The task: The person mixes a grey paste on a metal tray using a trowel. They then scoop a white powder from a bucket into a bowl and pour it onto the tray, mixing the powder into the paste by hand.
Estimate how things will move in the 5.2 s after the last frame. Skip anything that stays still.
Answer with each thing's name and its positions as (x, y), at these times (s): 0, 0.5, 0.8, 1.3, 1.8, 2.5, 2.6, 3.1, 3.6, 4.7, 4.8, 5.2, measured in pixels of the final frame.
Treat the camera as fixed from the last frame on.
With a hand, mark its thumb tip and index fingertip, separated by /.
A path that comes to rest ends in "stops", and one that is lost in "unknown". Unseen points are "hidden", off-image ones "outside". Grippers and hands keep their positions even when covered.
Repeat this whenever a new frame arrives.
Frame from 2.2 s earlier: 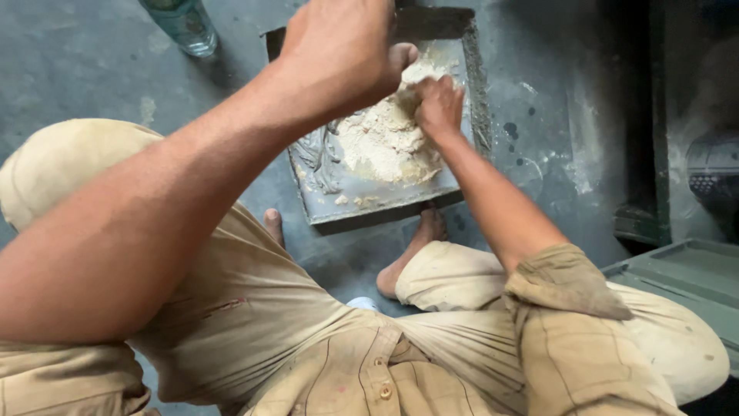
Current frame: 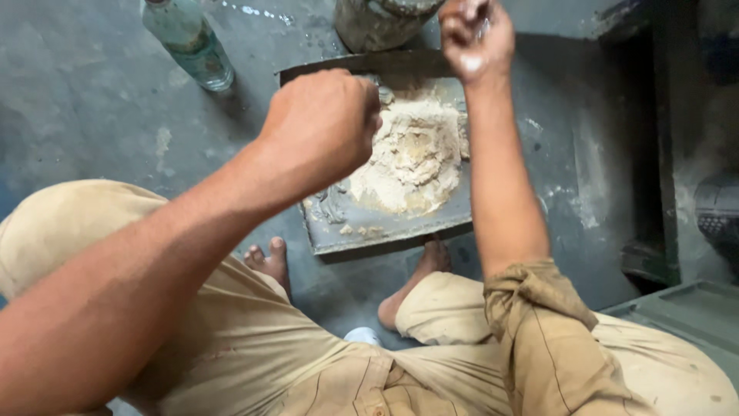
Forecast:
small flat metal scraper: (464, 136) (464, 136) (464, 136) (464, 136) (473, 149) (472, 145) (472, 144) (454, 102) (430, 134) (432, 131) (446, 131) (448, 163)
left hand: (370, 119)/(358, 120) (374, 95)/(364, 91) (383, 98)/(373, 88) (391, 106)/(375, 95) (387, 119)/(367, 110) (391, 126)/(364, 118) (392, 127)/(365, 118) (393, 123)/(365, 114) (398, 131)/(366, 118) (414, 132)/(386, 115) (418, 133)/(393, 112) (423, 129)/(410, 92)
right hand: outside (429, 68)/(431, 78) (414, 98)/(413, 110) (443, 100)/(438, 116) (484, 150)/(462, 137) (490, 158)/(472, 133) (490, 159)/(473, 133) (447, 103)/(451, 94) (436, 138)/(434, 122) (436, 133)/(437, 133) (450, 134)/(454, 134) (443, 162)/(450, 164)

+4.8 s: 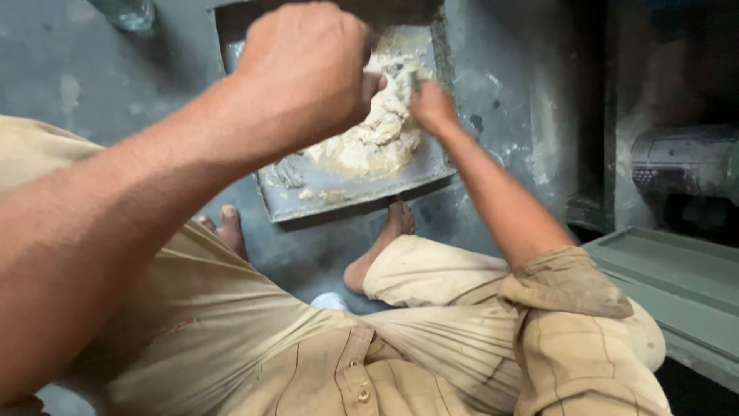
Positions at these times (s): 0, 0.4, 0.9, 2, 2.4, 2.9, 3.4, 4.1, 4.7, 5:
small flat metal scraper: (408, 86) (410, 121) (365, 138) hidden hidden hidden (410, 134) (367, 127) (391, 174) (398, 179)
left hand: (379, 85)/(352, 61) (385, 80)/(369, 37) (384, 68)/(362, 58) (360, 80)/(341, 60) (377, 77)/(347, 58) (370, 77)/(337, 59) (387, 80)/(350, 54) (387, 79)/(363, 46) (380, 73)/(356, 37) (374, 112)/(341, 88)
right hand: (411, 90)/(414, 91) (403, 121)/(410, 123) (372, 141)/(355, 137) (375, 107)/(366, 98) (342, 70)/(344, 56) (367, 63)/(360, 50) (411, 124)/(412, 124) (376, 138)/(364, 121) (417, 183)/(395, 161) (403, 130)/(392, 102)

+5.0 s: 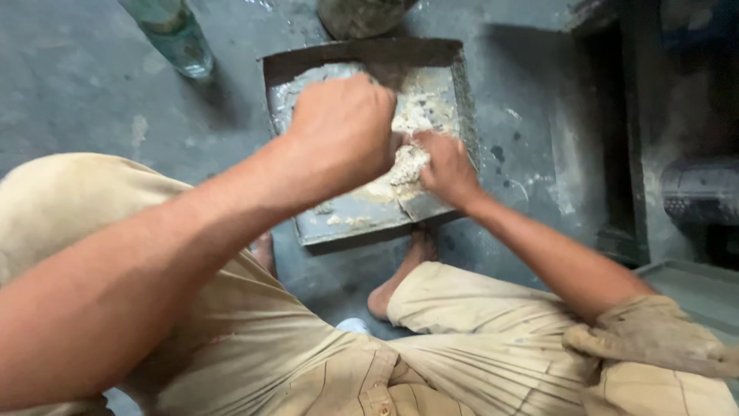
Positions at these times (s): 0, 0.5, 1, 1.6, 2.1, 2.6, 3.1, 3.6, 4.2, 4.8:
small flat metal scraper: (424, 207) (424, 207) (424, 207) (424, 207) (424, 207) (424, 207) (424, 207) (424, 207) (409, 203) (435, 174)
left hand: (400, 143)/(370, 122) (391, 166)/(362, 162) (376, 137)/(345, 133) (543, 357)/(534, 321) (586, 403)/(563, 371) outside outside/(701, 414) outside/(521, 411) (380, 311)/(392, 296) (390, 333)/(399, 319)
right hand: (427, 162)/(416, 135) outside outside/(462, 17) (408, 73)/(409, 86) (384, 121)/(391, 135) (434, 82)/(442, 98) (398, 140)/(407, 152) (381, 137)/(376, 138) (425, 203)/(405, 192) (436, 160)/(440, 164)

